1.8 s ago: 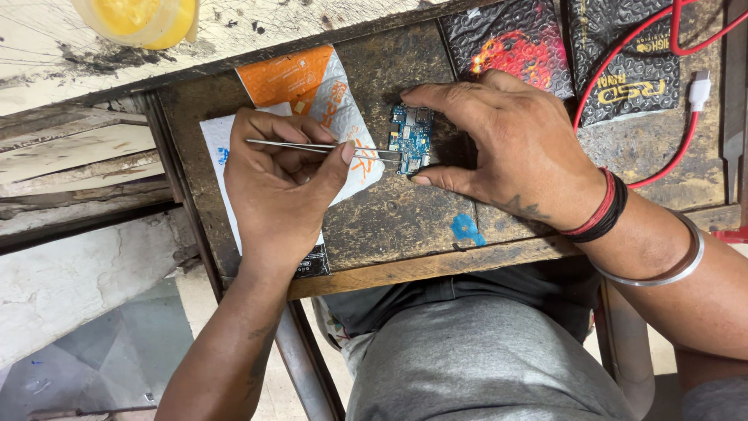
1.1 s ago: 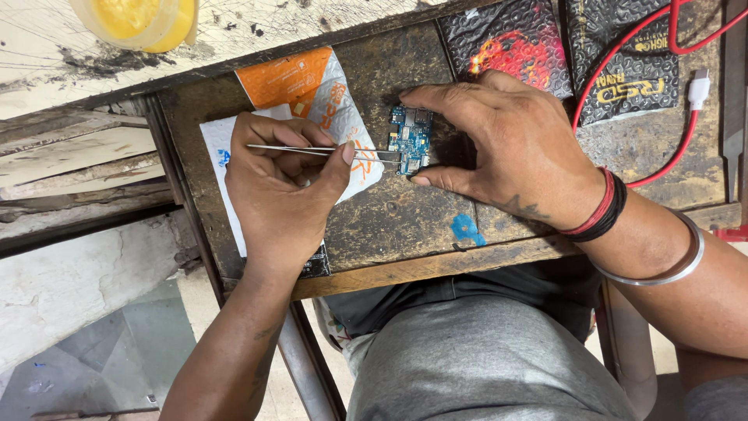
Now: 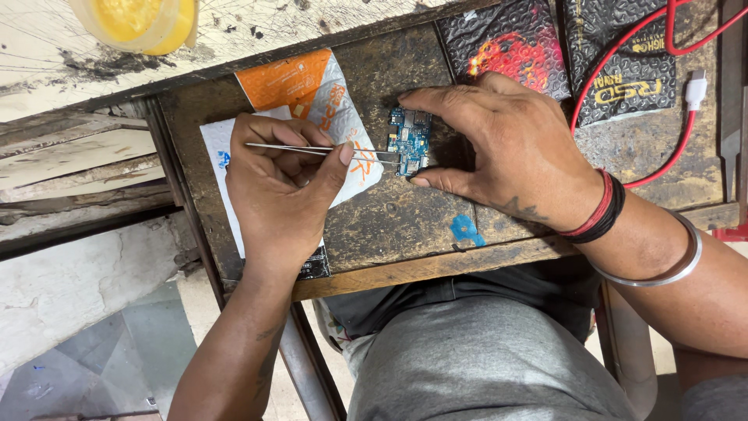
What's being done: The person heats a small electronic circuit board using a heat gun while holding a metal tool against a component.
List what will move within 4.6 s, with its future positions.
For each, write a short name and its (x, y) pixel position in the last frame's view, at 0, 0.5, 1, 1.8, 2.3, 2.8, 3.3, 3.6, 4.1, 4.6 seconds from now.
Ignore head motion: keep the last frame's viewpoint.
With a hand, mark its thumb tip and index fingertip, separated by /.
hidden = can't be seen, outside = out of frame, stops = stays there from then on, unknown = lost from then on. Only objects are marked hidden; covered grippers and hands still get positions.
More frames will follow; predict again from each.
metal tweezers: (321, 150) (323, 148) (337, 156) (313, 140) (306, 136) (315, 135) (313, 137) (316, 131) (328, 132) (327, 130)
left hand: (343, 151)/(295, 135) (348, 150)/(300, 135) (355, 160)/(320, 143) (326, 139)/(295, 134) (321, 134)/(283, 121) (331, 139)/(291, 120) (328, 139)/(287, 121) (332, 136)/(291, 116) (343, 135)/(304, 117) (344, 135)/(303, 116)
right hand: (424, 186)/(406, 96) (423, 184)/(418, 93) (712, 150)/outside unknown

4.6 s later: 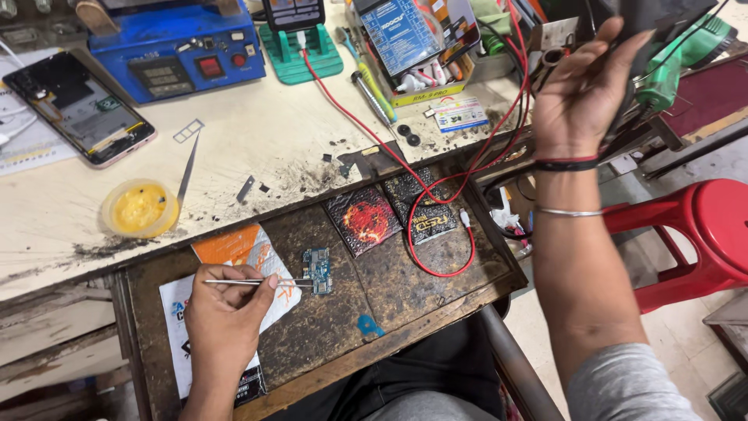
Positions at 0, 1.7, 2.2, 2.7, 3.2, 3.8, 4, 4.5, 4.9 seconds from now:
black heat gun: (637, 23) (590, 18) (590, 18) (590, 18) (590, 18) (581, 12) (577, 12) (577, 12) (550, 35)
left hand: (270, 282)/(240, 277) (281, 275)/(252, 273) (282, 271)/(255, 271) (280, 272)/(252, 270) (279, 272)/(250, 269) (279, 276)/(253, 275) stops

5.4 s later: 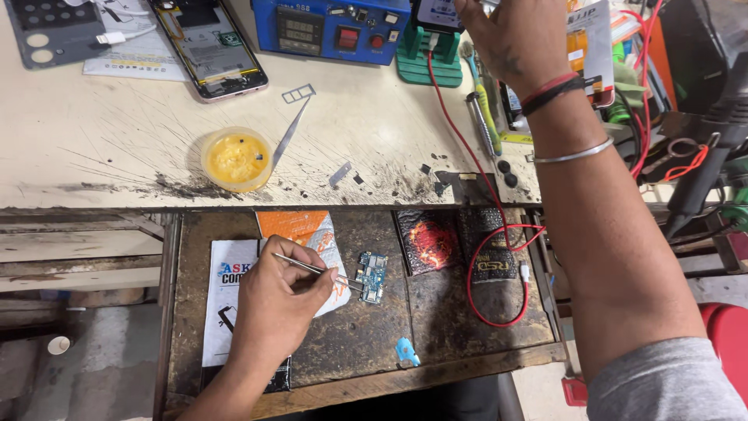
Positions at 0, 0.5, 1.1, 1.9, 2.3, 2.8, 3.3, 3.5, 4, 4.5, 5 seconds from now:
metal tweezers: (317, 270) (320, 270) (325, 270) (324, 267) (323, 269) (324, 270) (324, 268) (325, 279) (321, 278) (327, 276) (333, 275)
black heat gun: (719, 140) (719, 140) (719, 140) (724, 122) (730, 122) (734, 121) (738, 157) (630, 163) (525, 237) (505, 274) (508, 279)
left hand: (333, 274)/(308, 264) (336, 273)/(311, 263) (341, 274)/(315, 262) (339, 272)/(312, 260) (339, 273)/(312, 262) (340, 274)/(313, 262) (342, 274)/(313, 258) (341, 283)/(313, 269) (339, 278)/(310, 268) (348, 276)/(322, 273) (357, 278)/(346, 280)

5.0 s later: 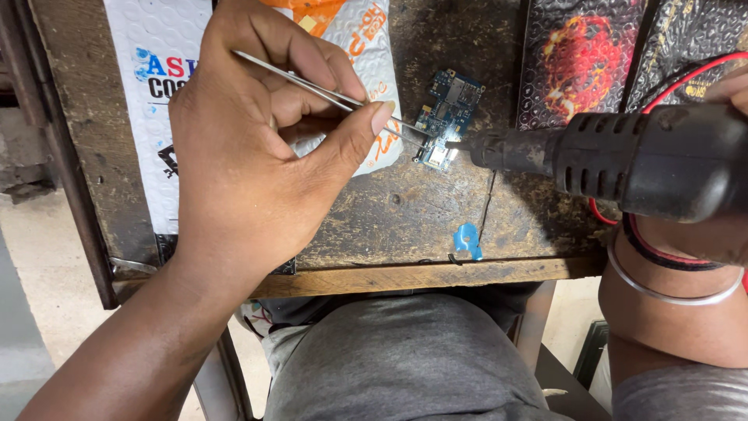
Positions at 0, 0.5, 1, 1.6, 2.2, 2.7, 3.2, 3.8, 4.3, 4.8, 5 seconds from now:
left hand: (382, 111)/(359, 112) (391, 113)/(361, 108) (386, 118)/(333, 87) (378, 113)/(304, 71) (385, 116)/(316, 70) (388, 112)/(314, 68) (389, 113)/(314, 70) (389, 119)/(326, 89) (388, 121)/(341, 107) (384, 121)/(338, 110) (388, 122)/(344, 116)
right hand: outside/(745, 141) outside/(740, 137) outside/(737, 134) outside/(741, 131) outside/(739, 129) outside/(737, 129) outside/(734, 129) outside/(732, 130) outside/(727, 130) outside/(724, 131) outside/(721, 131)

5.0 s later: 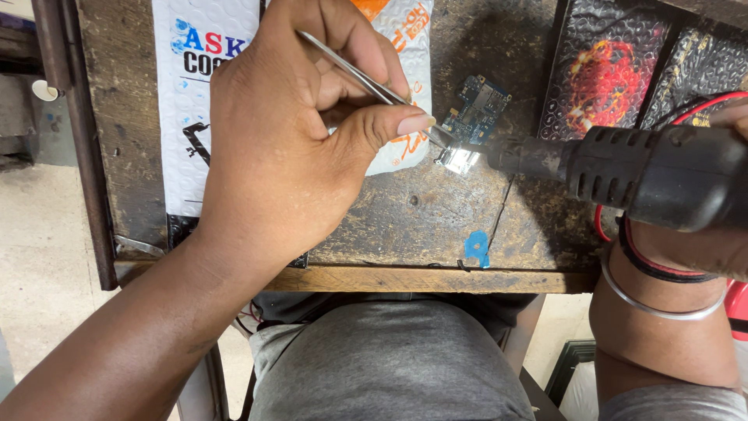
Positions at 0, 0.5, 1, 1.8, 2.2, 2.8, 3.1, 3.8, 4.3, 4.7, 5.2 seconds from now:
left hand: (430, 114)/(386, 104) (430, 116)/(379, 106) (430, 115)/(383, 105) (430, 115)/(385, 111) (428, 114)/(383, 106) (432, 122)/(387, 117) (432, 117)/(383, 114) (430, 115)/(385, 107) (431, 118)/(386, 111) (432, 117)/(383, 106) (427, 108)/(371, 74)
right hand: outside/(730, 154) outside/(727, 154) outside/(725, 155) outside/(724, 154) outside/(721, 155) outside/(717, 153) outside/(716, 152) outside/(710, 147) stops

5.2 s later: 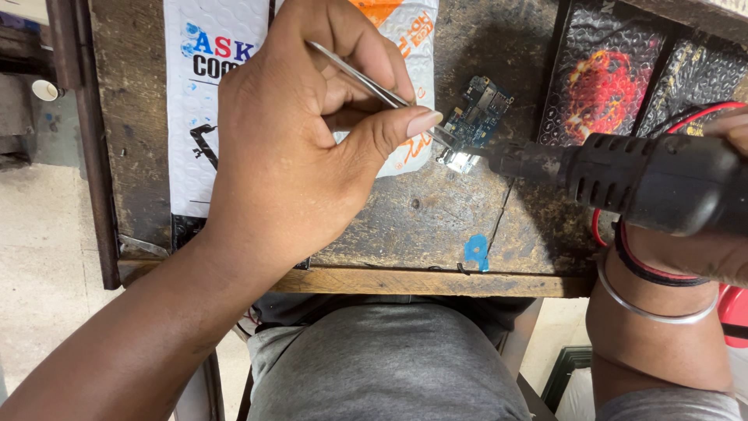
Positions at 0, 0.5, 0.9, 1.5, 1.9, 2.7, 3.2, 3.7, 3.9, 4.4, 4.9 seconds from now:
left hand: (433, 112)/(378, 78) (434, 102)/(373, 84) (433, 105)/(375, 77) (432, 109)/(391, 113) (434, 108)/(383, 95) (437, 114)/(385, 104) (434, 110)/(375, 75) stops
right hand: outside/(705, 153) outside/(708, 150) outside/(712, 150) outside/(717, 154) outside/(719, 152) outside/(719, 161) outside/(726, 165) outside/(722, 160) outside/(724, 154) outside/(720, 158) outside/(717, 160)

